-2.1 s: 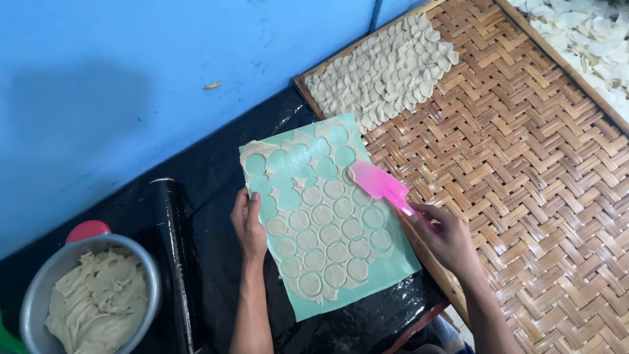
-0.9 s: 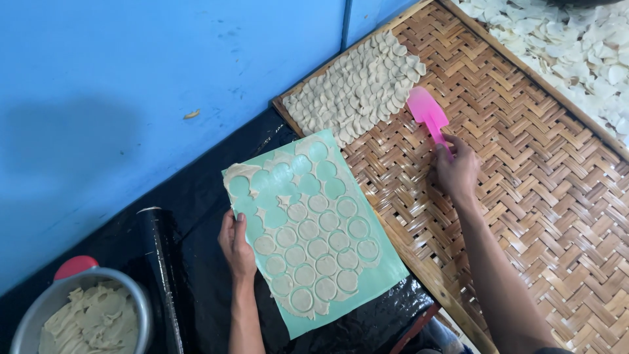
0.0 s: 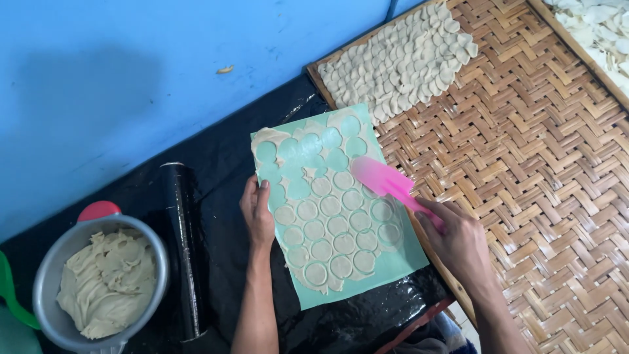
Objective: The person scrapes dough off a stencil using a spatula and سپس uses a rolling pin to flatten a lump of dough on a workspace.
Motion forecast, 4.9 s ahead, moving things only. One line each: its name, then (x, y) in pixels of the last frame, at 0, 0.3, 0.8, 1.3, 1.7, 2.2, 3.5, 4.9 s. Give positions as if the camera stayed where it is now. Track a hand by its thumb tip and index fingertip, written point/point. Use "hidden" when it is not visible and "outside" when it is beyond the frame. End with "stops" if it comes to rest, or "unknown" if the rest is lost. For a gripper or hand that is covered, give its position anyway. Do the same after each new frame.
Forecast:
pink plastic spatula: (387, 182) (385, 187) (376, 187) (473, 107) (483, 98) (432, 131) (354, 186) (486, 90)
small dough disc: (343, 180) (343, 180) (339, 176) (450, 82) (459, 73) hidden hidden hidden
small dough disc: (321, 186) (321, 186) (321, 186) (321, 186) (321, 186) (321, 186) (314, 177) (468, 63)
left hand: (263, 183)/(271, 173) (264, 182)/(273, 175) (265, 183)/(274, 175) (266, 182)/(274, 172) (266, 182)/(274, 173) (262, 183)/(272, 172) (250, 182)/(260, 173) (254, 184)/(262, 172)
right hand: (417, 215)/(419, 200) (415, 219)/(414, 203) (410, 218)/(406, 206) (479, 149)/(483, 139) (486, 132)/(490, 124) (448, 176)/(451, 159) (385, 218)/(382, 200) (491, 124)/(494, 118)

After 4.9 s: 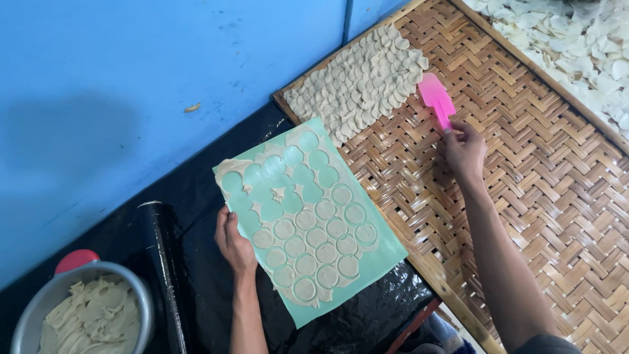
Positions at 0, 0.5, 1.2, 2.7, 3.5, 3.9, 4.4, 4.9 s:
pink plastic spatula: (438, 100) (392, 142) (374, 193) (449, 98) (352, 200) (352, 203) (348, 209) (421, 122)
small dough disc: (342, 194) (342, 194) (342, 194) (427, 77) hidden hidden hidden hidden
small dough disc: (325, 209) (325, 209) (325, 209) (325, 209) (325, 209) (325, 209) (307, 207) (400, 100)
left hand: (231, 215)/(238, 202) (226, 218)/(233, 206) (223, 219)/(230, 208) (227, 218)/(234, 206) (220, 221)/(226, 209) stops
right hand: (448, 130)/(450, 124) (420, 174)/(419, 162) (410, 220)/(407, 206) (457, 127)/(460, 118) (388, 227)/(384, 211) (388, 230)/(384, 214) (388, 230)/(384, 220) (440, 165)/(439, 155)

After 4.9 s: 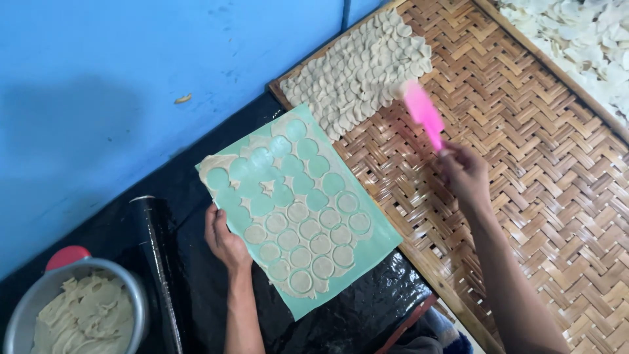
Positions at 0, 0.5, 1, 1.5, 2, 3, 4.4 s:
pink plastic spatula: (424, 111) (457, 71) (448, 88) (304, 201) (241, 226) (236, 227) (375, 154)
green stencil sheet with dough circles: (299, 209) (300, 209) (295, 208) (246, 208) (234, 211) (245, 209) (266, 213)
small dough disc: (403, 88) (434, 50) hidden hidden hidden hidden hidden
small dough disc: (255, 234) (255, 234) (255, 234) (255, 234) (255, 234) (194, 231) (330, 143)
left hand: (220, 212)/(226, 199) (221, 211)/(228, 199) (216, 209)/(220, 196) (164, 218)/(167, 206) (144, 220)/(159, 201) (141, 226)/(164, 198) (182, 220)/(186, 204)
right hand: (444, 156)/(442, 145) (464, 104)/(467, 99) (460, 125)/(463, 113) (344, 225)/(337, 208) (286, 246)/(276, 228) (279, 243)/(273, 232) (398, 190)/(400, 173)

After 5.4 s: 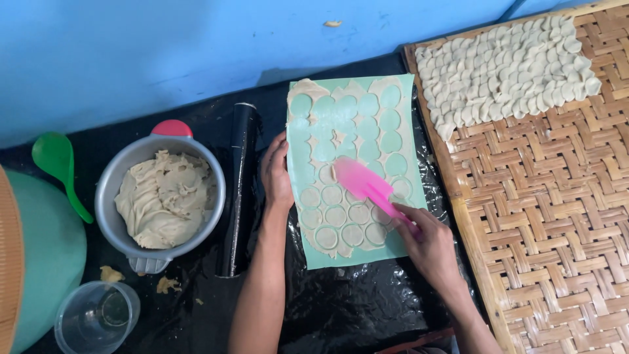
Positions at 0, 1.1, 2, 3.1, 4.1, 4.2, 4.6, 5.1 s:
pink plastic spatula: (369, 186) (484, 159) (409, 188) (412, 189) (410, 178) (413, 181) (403, 187) (397, 193)
green stencil sheet with dough circles: (356, 172) (368, 184) (365, 176) stops
small dough disc: (329, 174) (458, 128) hidden hidden hidden hidden hidden hidden
left hand: (283, 143)/(294, 129) (299, 149)/(308, 138) (294, 146)/(302, 134) stops
right hand: (397, 222)/(396, 203) (493, 204)/(497, 194) (436, 230)/(441, 211) (443, 231)/(445, 217) (434, 218)/(441, 205) (438, 221)/(444, 210) (430, 226)/(434, 213) (430, 230)/(430, 218)

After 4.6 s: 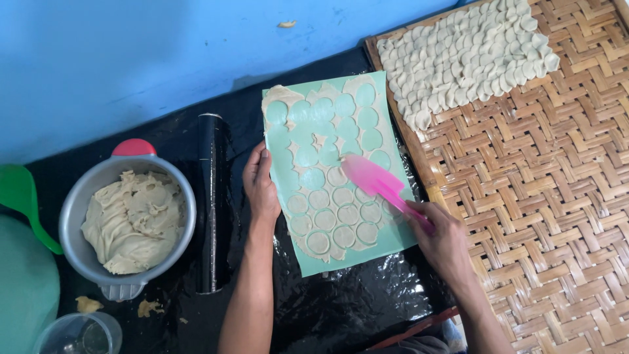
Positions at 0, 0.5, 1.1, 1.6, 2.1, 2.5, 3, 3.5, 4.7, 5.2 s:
pink plastic spatula: (377, 181) (373, 187) (462, 144) (468, 140) (423, 189) (425, 195) (417, 195) (465, 147) (396, 171) (391, 184)
green stencil sheet with dough circles: (339, 173) (338, 173) (340, 177) (340, 178) (336, 172) (335, 171) (336, 171) (338, 177) (327, 152) (322, 151)
small dough disc: (337, 177) (333, 176) (433, 120) (432, 118) hidden hidden hidden hidden hidden hidden
small dough disc: hidden hidden (387, 186) (387, 186) (387, 186) (387, 186) (382, 181) (440, 122) hidden hidden
left hand: (266, 151)/(273, 139) (265, 151)/(272, 140) (268, 153)/(275, 141) (267, 152)/(275, 140) (262, 152)/(269, 138) (261, 152)/(269, 138) (262, 152)/(270, 137) (268, 154)/(274, 140) (255, 127)/(267, 119) (246, 129)/(262, 115)
right hand: (407, 216)/(409, 203) (407, 220)/(406, 208) (473, 186)/(478, 181) (482, 184)/(488, 171) (452, 230)/(456, 217) (452, 233)/(457, 221) (449, 234)/(447, 226) (478, 188)/(480, 184) (424, 213)/(428, 199) (422, 221)/(425, 207)

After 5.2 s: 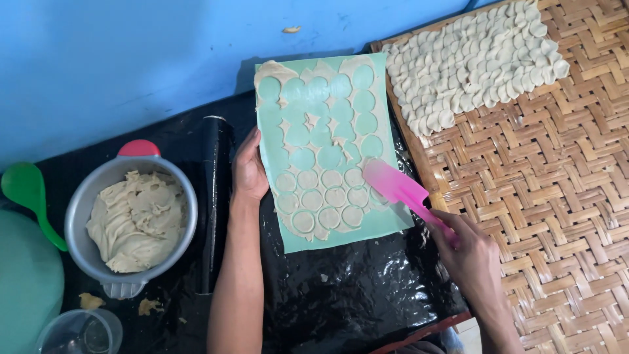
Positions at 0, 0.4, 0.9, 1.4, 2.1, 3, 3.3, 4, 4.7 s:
pink plastic spatula: (399, 187) (402, 188) (402, 188) (399, 189) (392, 186) (497, 144) (504, 143) (422, 200) (413, 203)
small dough disc: (354, 177) (354, 177) (354, 177) (354, 177) (355, 173) (463, 116) hidden hidden hidden
right hand: (430, 225)/(433, 211) (435, 227)/(438, 214) (432, 226)/(435, 212) (430, 225)/(433, 210) (429, 224)/(425, 212) (508, 184)/(516, 175) (521, 194)/(527, 180) (458, 236)/(462, 223) (453, 238)/(451, 230)

